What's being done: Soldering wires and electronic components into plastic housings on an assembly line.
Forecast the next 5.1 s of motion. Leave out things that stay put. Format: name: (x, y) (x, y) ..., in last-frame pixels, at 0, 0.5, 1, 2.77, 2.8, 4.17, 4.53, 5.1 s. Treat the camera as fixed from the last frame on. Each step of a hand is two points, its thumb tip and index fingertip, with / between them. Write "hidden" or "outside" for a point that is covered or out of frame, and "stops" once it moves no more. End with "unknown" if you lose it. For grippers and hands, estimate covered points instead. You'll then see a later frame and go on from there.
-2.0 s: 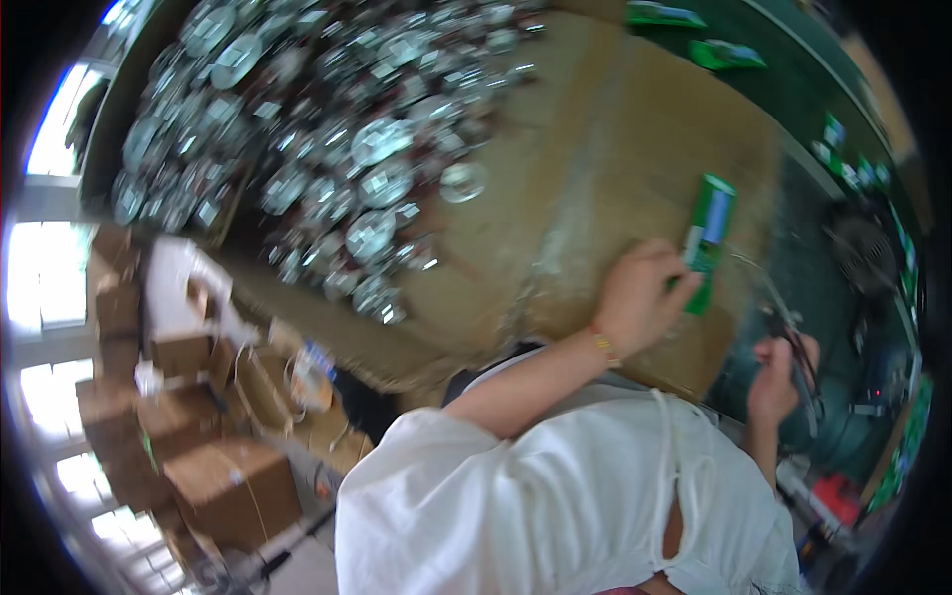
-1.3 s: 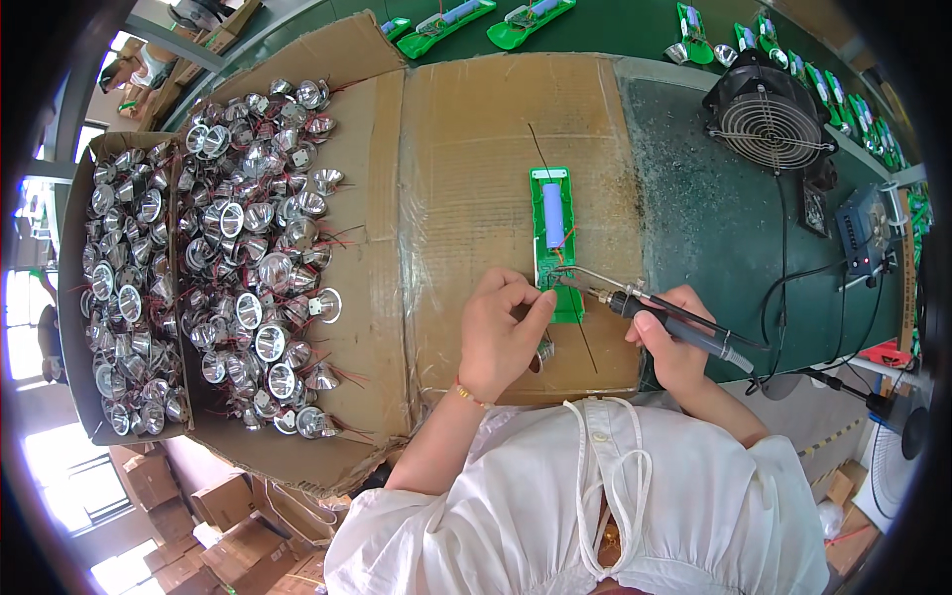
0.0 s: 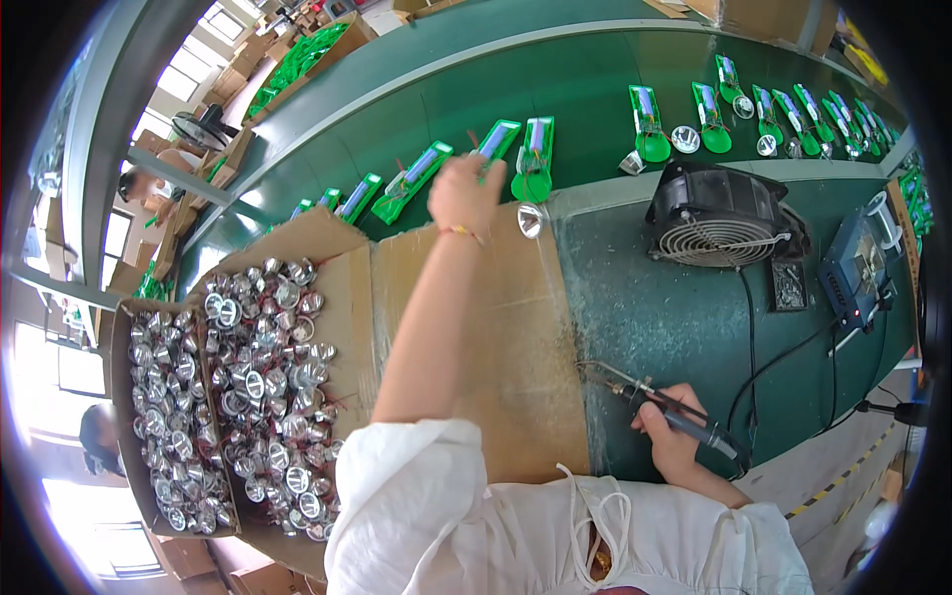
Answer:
soldering iron: (677, 414) (680, 399) (682, 415) (626, 448) (626, 448) (620, 446) (624, 446) (664, 423)
green housing with battery: (492, 149) (490, 305) (513, 381) (513, 381) (513, 381) (513, 381) (513, 381) (506, 375)
left hand: (500, 164)/(484, 165) (510, 354)/(472, 335) (325, 362)/(317, 354) (490, 421)/(487, 422) (489, 420)/(485, 421) (512, 436)/(500, 417) (514, 437)/(502, 420) (499, 413)/(494, 417)
right hand: (644, 404)/(654, 400) (655, 388)/(657, 388) (651, 397)/(654, 394) (595, 438)/(604, 432) (594, 439)/(603, 433) (587, 435)/(594, 429) (590, 436)/(599, 429) (637, 410)/(645, 407)

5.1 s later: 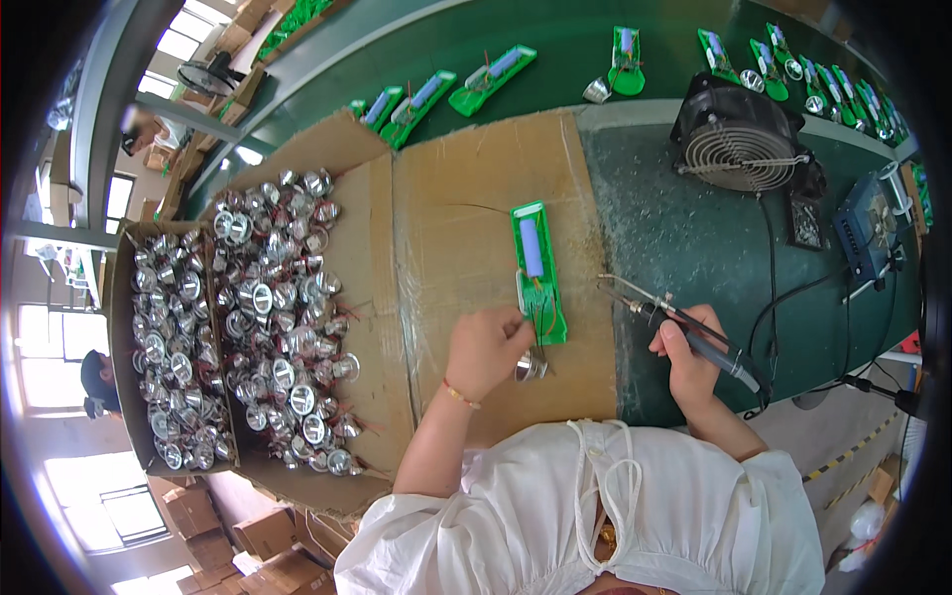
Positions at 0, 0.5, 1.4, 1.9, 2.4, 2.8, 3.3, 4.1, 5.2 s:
soldering iron: (692, 339) (700, 338) (710, 328) (684, 332) (661, 333) (664, 338) (653, 332) (680, 335) (666, 342)
green housing with battery: (537, 274) (565, 54) stops
green housing with battery: (492, 80) (493, 77) (535, 267) stops
silver reflector with wires: (530, 366) (609, 84) stops
silver reflector with wires: hidden hidden (319, 290) (356, 299) (412, 313) (481, 367) (515, 364) (517, 369) (529, 365)
left hand: (525, 320)/(518, 326) (486, 105)/(466, 78) (357, 299)/(353, 292) (434, 284)/(433, 288) (391, 296)/(392, 296) (491, 322)/(491, 323) (536, 310)/(529, 318) (535, 308)/(526, 317) (542, 315)/(535, 323)
right hand: (665, 323)/(673, 322) (665, 318)/(673, 319) (687, 302)/(687, 305) (652, 318)/(660, 315) (629, 319)/(637, 314) (628, 326)/(637, 320) (616, 320)/(627, 316) (645, 319)/(653, 316) (628, 327)/(637, 321)

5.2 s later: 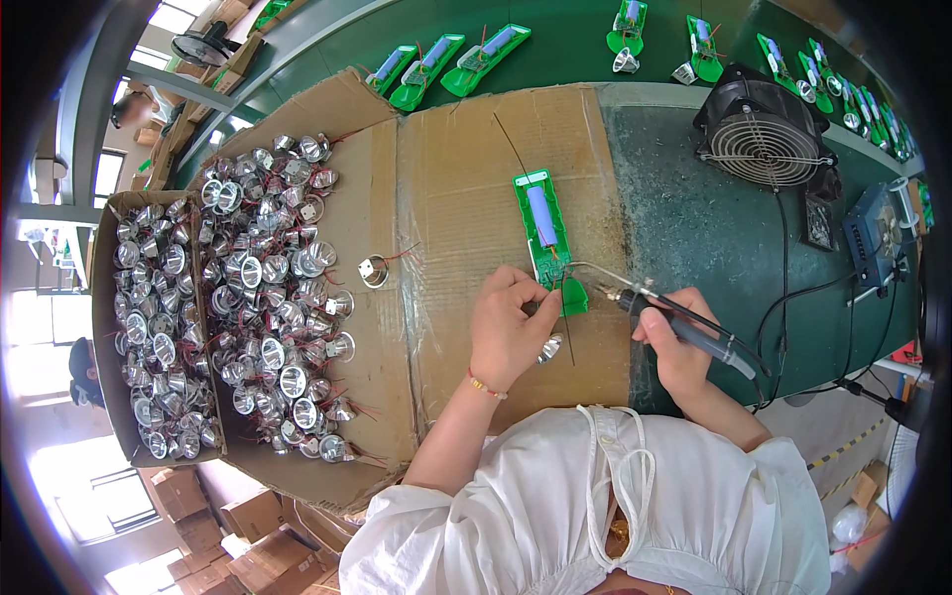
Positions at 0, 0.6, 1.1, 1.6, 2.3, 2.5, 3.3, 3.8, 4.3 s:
soldering iron: (684, 329) (711, 319) (712, 315) (719, 304) (675, 351) (668, 347) (680, 344) (676, 353) (675, 353)
green housing with battery: (547, 242) (553, 227) (619, 20) stops
green housing with battery: (485, 59) (485, 59) (505, 50) (551, 268) stops
silver reflector with wires: (549, 348) (565, 322) (601, 52) stops
silver reflector with wires: (373, 271) (373, 271) (373, 269) (372, 267) (530, 363) (531, 366) (532, 367) (540, 371) (541, 371)
left hand: (554, 294)/(545, 302) (554, 280)/(545, 285) (496, 85)/(495, 48) (442, 256)/(411, 236) (534, 313)/(527, 316) (536, 313)/(530, 318) (539, 310)/(531, 315) (544, 318)/(537, 318) (546, 316)/(539, 319)
right hand: (646, 311)/(655, 305) (682, 298)/(689, 298) (676, 295)/(683, 295) (689, 279)/(692, 283) (639, 337)/(651, 330) (629, 334)/(642, 329) (645, 327)/(653, 323) (640, 338)/(650, 334) (639, 338)/(648, 335)

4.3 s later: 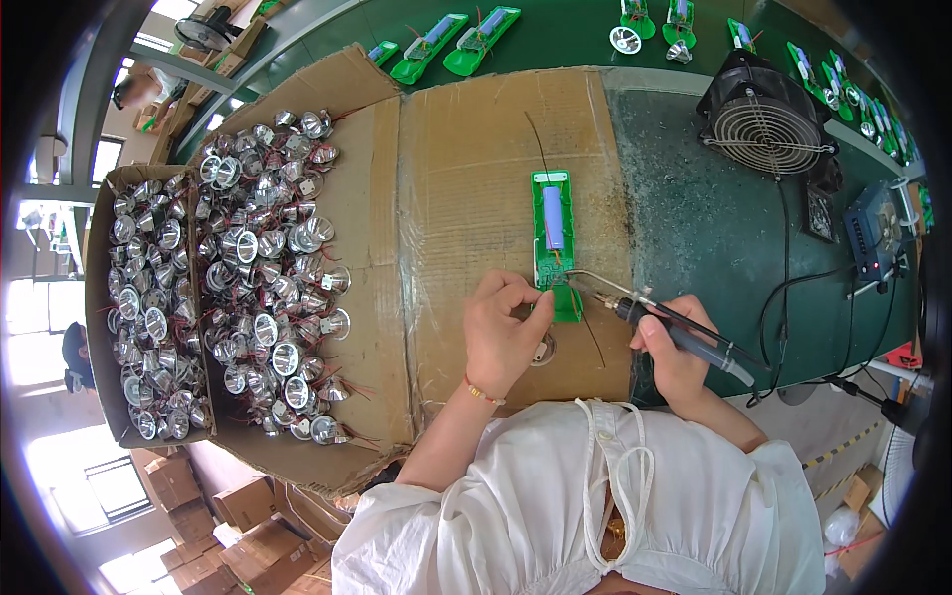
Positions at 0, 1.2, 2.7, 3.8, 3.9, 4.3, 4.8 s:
soldering iron: (678, 335) (715, 344) (719, 343) (737, 317) (741, 309) (738, 294) (743, 305)
green housing with battery: (555, 245) (561, 250) (618, 7) stops
green housing with battery: (482, 40) (482, 40) (527, 20) (538, 235) stops
silver reflector with wires: (541, 350) (550, 354) (604, 51) stops
bunch of silver reflectors: hidden hidden (291, 400) (291, 400) (291, 400) (286, 345) (319, 239)
left hand: (547, 294)/(539, 297) (542, 289)/(533, 293) (510, 50)/(496, 19) (406, 364)/(336, 382) (366, 368)/(316, 404) (286, 324)/(262, 354) (344, 224)/(297, 230)
right hand: (642, 319)/(650, 316) (679, 316)/(683, 314) (683, 323)/(692, 321) (710, 289)/(708, 291) (713, 281)/(709, 284) stops

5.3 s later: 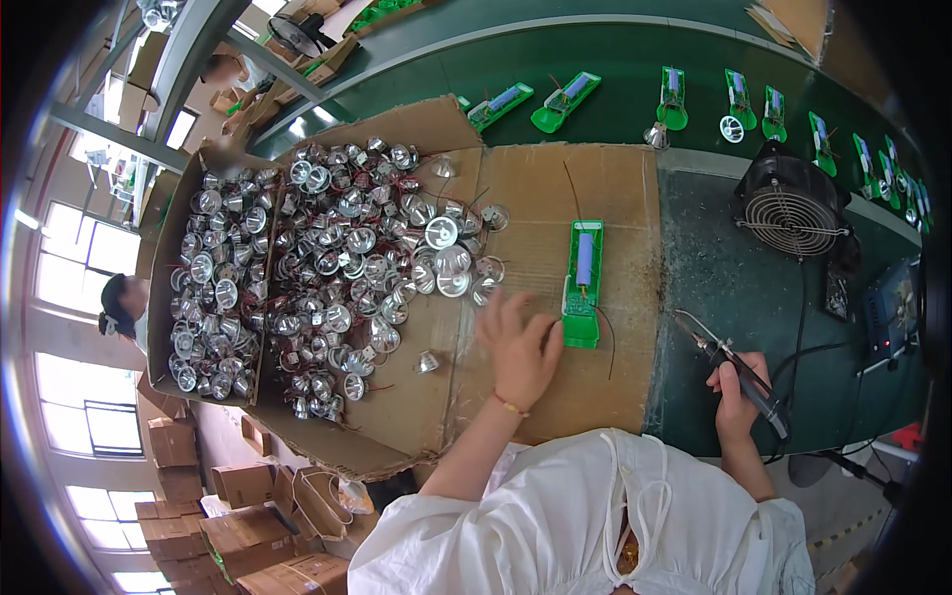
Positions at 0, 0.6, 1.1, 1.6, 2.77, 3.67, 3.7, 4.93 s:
soldering iron: (747, 382) (724, 391) (685, 385) (674, 376) (683, 383) (689, 381) (690, 380) (727, 359)
green housing with battery: (565, 101) (565, 101) (565, 101) (565, 101) (565, 101) (565, 101) (565, 101) (613, 233)
silver reflector with wires: hidden hidden (557, 376) (563, 365) hidden (561, 358) (562, 358) (687, 135)
left hand: (555, 325)/(550, 321) (470, 256)/(469, 258) (565, 342)/(557, 342) (568, 334)/(560, 337) (579, 338)/(570, 334) (579, 332)/(570, 335) (579, 332)/(570, 335) (589, 253)/(570, 208)
right hand: (727, 361)/(728, 360) (699, 371)/(705, 369) (655, 373)/(666, 364) (642, 364)/(653, 358) (654, 369)/(664, 362) (663, 364)/(670, 361) (664, 364)/(671, 361) (706, 340)/(712, 343)

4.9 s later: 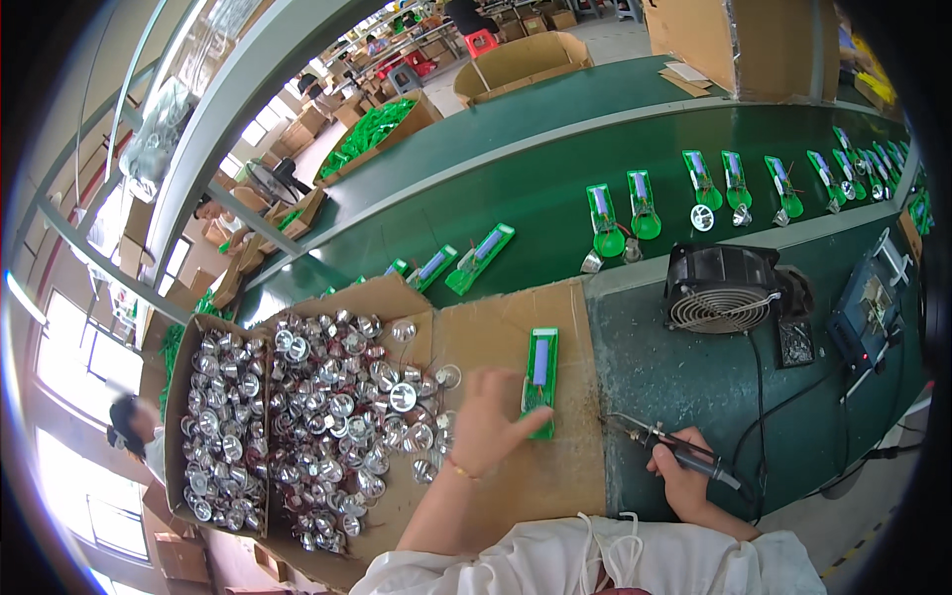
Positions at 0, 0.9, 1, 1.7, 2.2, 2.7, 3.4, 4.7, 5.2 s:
soldering iron: (684, 454) (656, 478) (656, 478) (634, 461) (635, 463) (673, 456) (633, 472) (698, 457) (693, 454)
green housing with battery: (540, 382) (542, 407) (542, 407) (542, 407) (542, 407) (542, 407) (542, 407) (591, 293) (602, 224)
green housing with battery: (479, 257) (479, 257) (479, 257) (479, 257) (479, 257) (479, 257) (479, 257) (479, 257) (529, 246)
silver reflector with wires: hidden (517, 480) (520, 479) (525, 486) (524, 487) (519, 487) hidden (565, 361) (569, 272)
left hand: (530, 398)/(505, 363) (513, 454)/(513, 449) (517, 456)/(517, 450) (530, 451)/(524, 454) (530, 454)/(525, 457) (530, 452)/(525, 452) (542, 446)/(535, 447) (566, 322)/(563, 329) (526, 274)/(520, 235)
right hand: (658, 444)/(666, 444) (628, 468)/(638, 463) (626, 469)/(636, 463) (599, 454)/(610, 450) (600, 454)/(609, 451) (647, 434)/(660, 422) (599, 464)/(610, 460) (665, 441)/(673, 441) (663, 443)/(673, 440)

